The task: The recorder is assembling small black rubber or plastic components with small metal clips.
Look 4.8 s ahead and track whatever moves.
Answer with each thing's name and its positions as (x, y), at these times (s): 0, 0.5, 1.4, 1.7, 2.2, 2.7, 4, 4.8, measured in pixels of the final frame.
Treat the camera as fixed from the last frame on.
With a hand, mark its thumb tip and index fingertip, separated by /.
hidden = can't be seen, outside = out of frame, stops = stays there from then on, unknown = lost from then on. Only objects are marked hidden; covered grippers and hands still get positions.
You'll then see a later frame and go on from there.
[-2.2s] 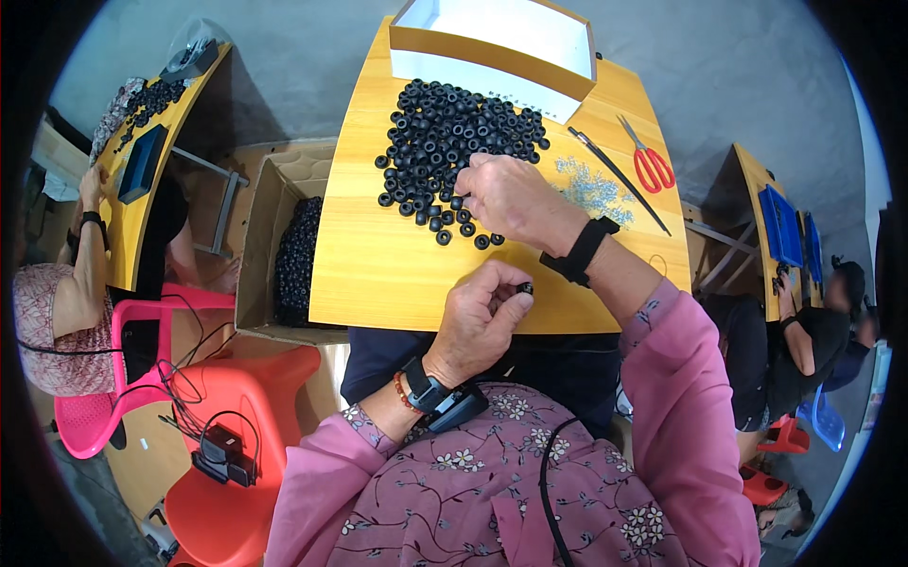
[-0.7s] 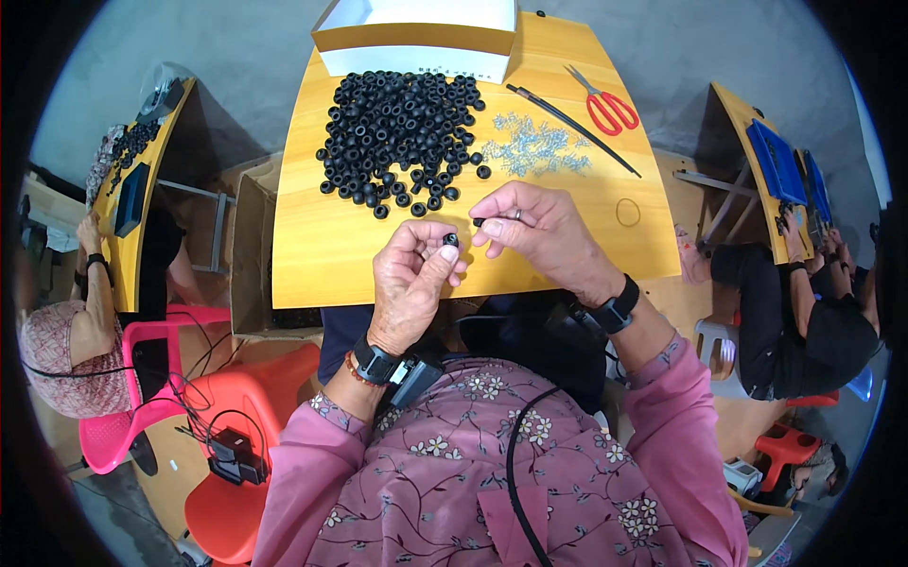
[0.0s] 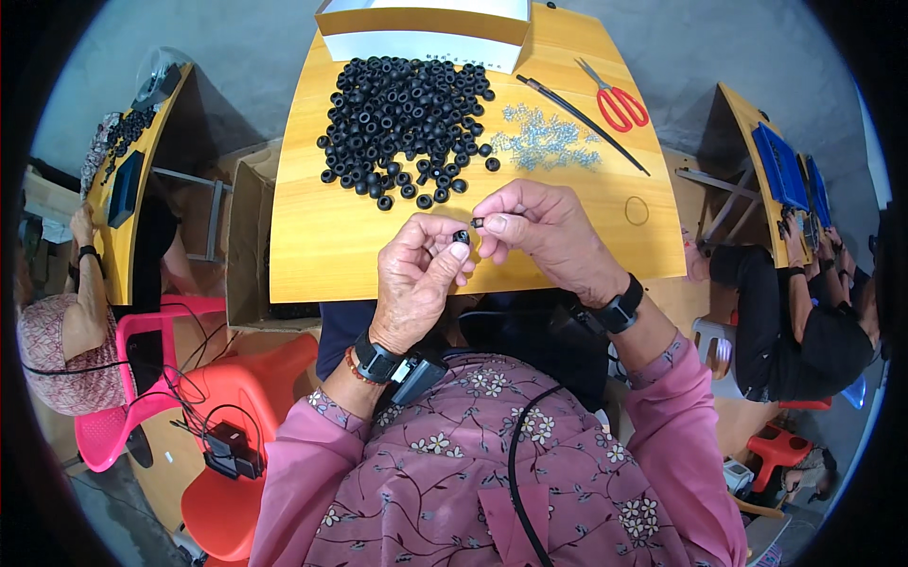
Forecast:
round black plastic cap: (461, 237) (462, 240) (464, 246) (467, 247) (470, 249) (476, 250) (477, 248) (481, 256)
small black plastic insert: (478, 223) (469, 233) (469, 244) (473, 243) hidden hidden hidden hidden
left hand: (465, 244)/(462, 232) (468, 248)/(461, 236) (475, 253)/(465, 238) (476, 255)/(467, 243) (471, 257)/(471, 243) (474, 252)/(474, 249) (469, 243)/(474, 244) (478, 253)/(479, 258)
right hand: (494, 221)/(480, 217) (483, 233)/(474, 226) (485, 246)/(472, 238) (483, 249)/(482, 243) (481, 247)/(479, 240) (489, 249)/(478, 242) (477, 274)/(497, 248) (483, 275)/(497, 260)

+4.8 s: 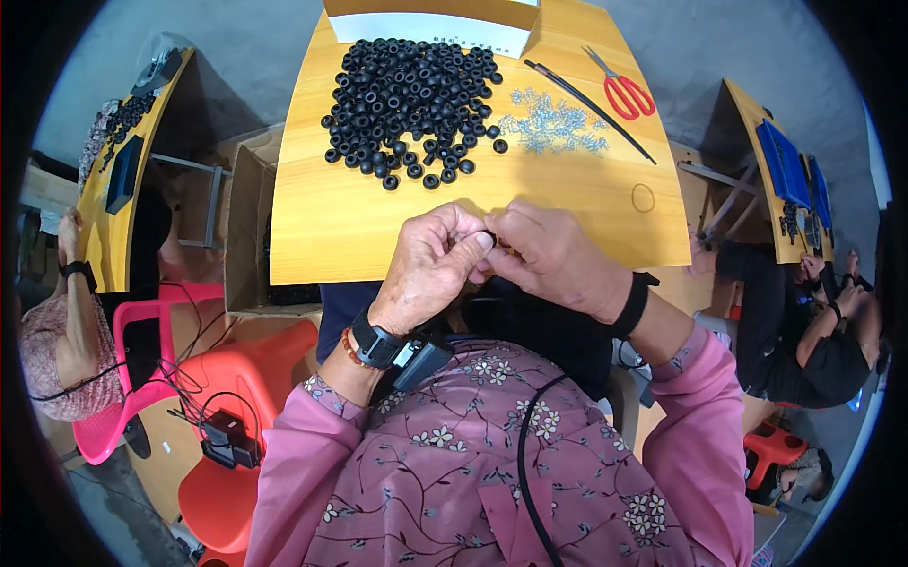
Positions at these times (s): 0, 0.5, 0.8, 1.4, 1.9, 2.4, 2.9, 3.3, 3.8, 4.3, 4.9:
round black plastic cap: (488, 238) (489, 240) (485, 234) (478, 228) (488, 247) (481, 236) (475, 229) (475, 225) (474, 233) (474, 226) (477, 226)
small black plastic insert: hidden hidden hidden hidden (492, 240) (488, 227) hidden hidden hidden hidden (484, 216)
left hand: (485, 235)/(485, 241) (485, 238)/(485, 243) (480, 233)/(483, 228) (476, 226)/(479, 229) (487, 236)/(488, 247) (478, 228)/(481, 231) (474, 227)/(476, 228) (467, 220)/(477, 221) (468, 229)/(474, 233) (468, 226)/(471, 229) (468, 220)/(474, 228)
right hand: (490, 257)/(505, 242) (492, 259)/(507, 243) (490, 252)/(500, 234) (503, 235)/(501, 224) (508, 246)/(504, 239) (503, 237)/(500, 228) (502, 251)/(497, 229) (478, 246)/(491, 225) (475, 246)/(488, 231) (473, 245)/(491, 228) (478, 249)/(501, 230)

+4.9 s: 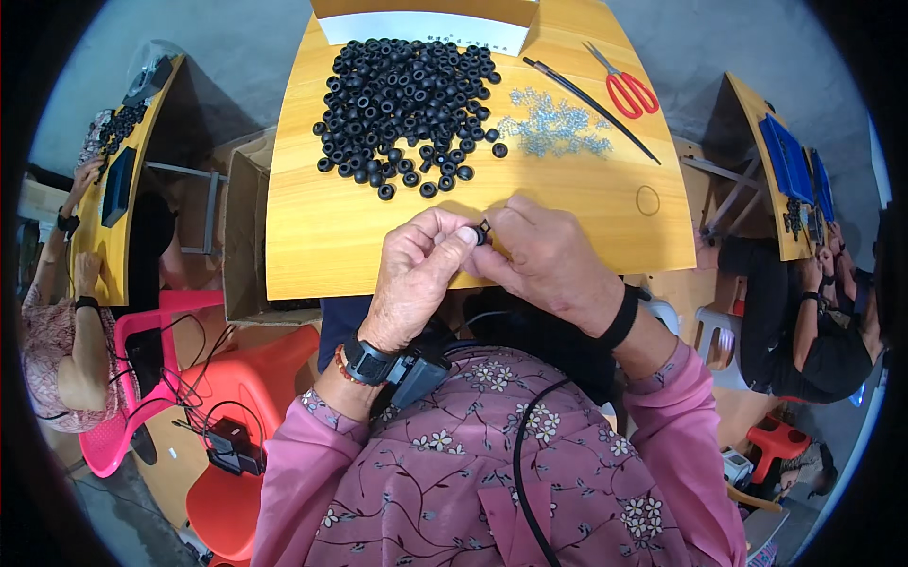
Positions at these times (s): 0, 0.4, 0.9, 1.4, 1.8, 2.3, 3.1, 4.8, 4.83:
right hand: (479, 259)/(503, 240) (471, 253)/(490, 237) (471, 255)/(492, 241) (471, 260)/(491, 242) (491, 240)/(486, 237) (485, 239)/(481, 233) (495, 220)/(482, 218) (507, 237)/(467, 222) (507, 238)/(467, 222)

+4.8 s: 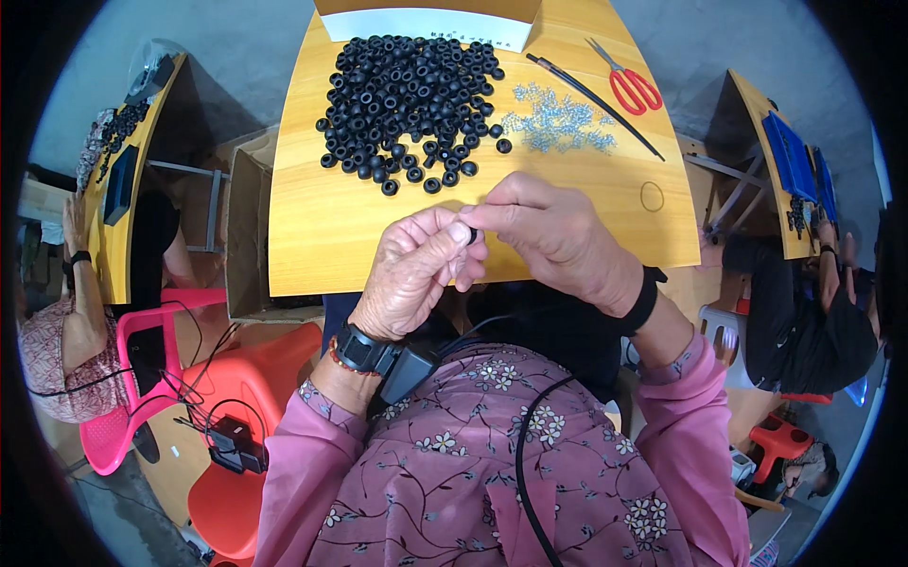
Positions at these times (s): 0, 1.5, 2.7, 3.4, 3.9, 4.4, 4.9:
left hand: (458, 224)/(474, 229) (460, 232)/(467, 218) (476, 236)/(471, 224) (474, 235)/(471, 225) (473, 236)/(473, 222) (474, 236)/(470, 227) (465, 232)/(465, 226)
right hand: (511, 233)/(471, 216) (498, 226)/(471, 212) (491, 231)/(482, 223) (497, 227)/(485, 218) (492, 226)/(489, 221) (488, 229)/(481, 223) (488, 246)/(477, 219)

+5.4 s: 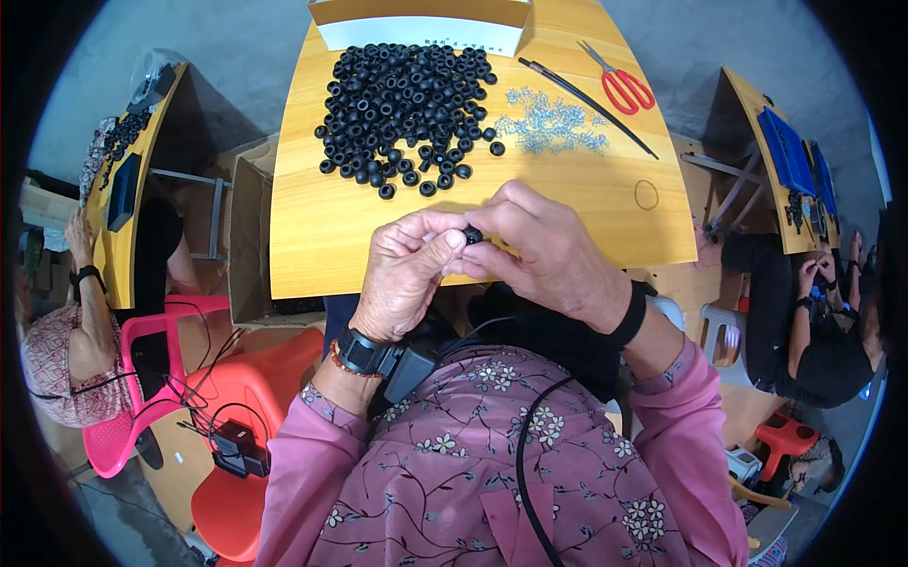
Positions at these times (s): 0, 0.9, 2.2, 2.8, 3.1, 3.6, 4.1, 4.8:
small black plastic insert: (469, 223) (474, 224) hidden (486, 232) (487, 230) (482, 231) hidden hidden
left hand: (458, 233)/(471, 222) (466, 229)/(473, 228) (475, 239)/(481, 250) (479, 237)/(484, 238) (481, 240)/(484, 240) (473, 235)/(478, 235) (474, 232)/(483, 235) (461, 235)/(476, 236)
right hand: (475, 255)/(481, 227) (481, 262)/(479, 229) (488, 262)/(505, 247) (497, 251)/(503, 239) (498, 238)/(501, 234) (497, 241)/(509, 237) (489, 264)/(495, 239) (473, 262)/(492, 246)

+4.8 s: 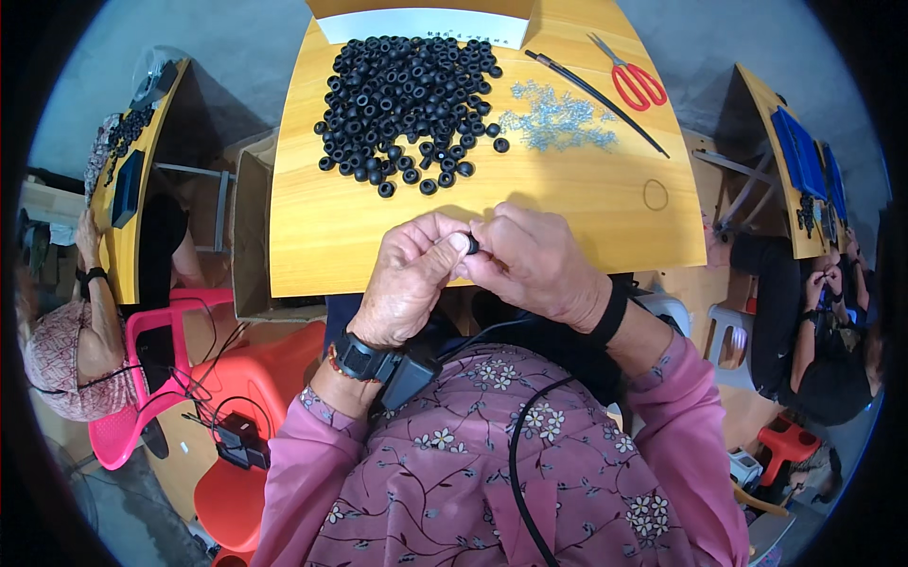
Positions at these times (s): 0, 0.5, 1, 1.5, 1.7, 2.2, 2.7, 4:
round black plastic cap: (471, 245) (472, 242) (471, 237) (469, 233) (465, 231) (466, 225) (461, 228) (470, 225)
right hand: (473, 264)/(492, 249) (473, 256)/(487, 243) (475, 257)/(482, 236) (477, 249)/(487, 237) (470, 250)/(481, 236) (468, 247)/(480, 230) (460, 250)/(475, 237) (475, 252)/(489, 230)

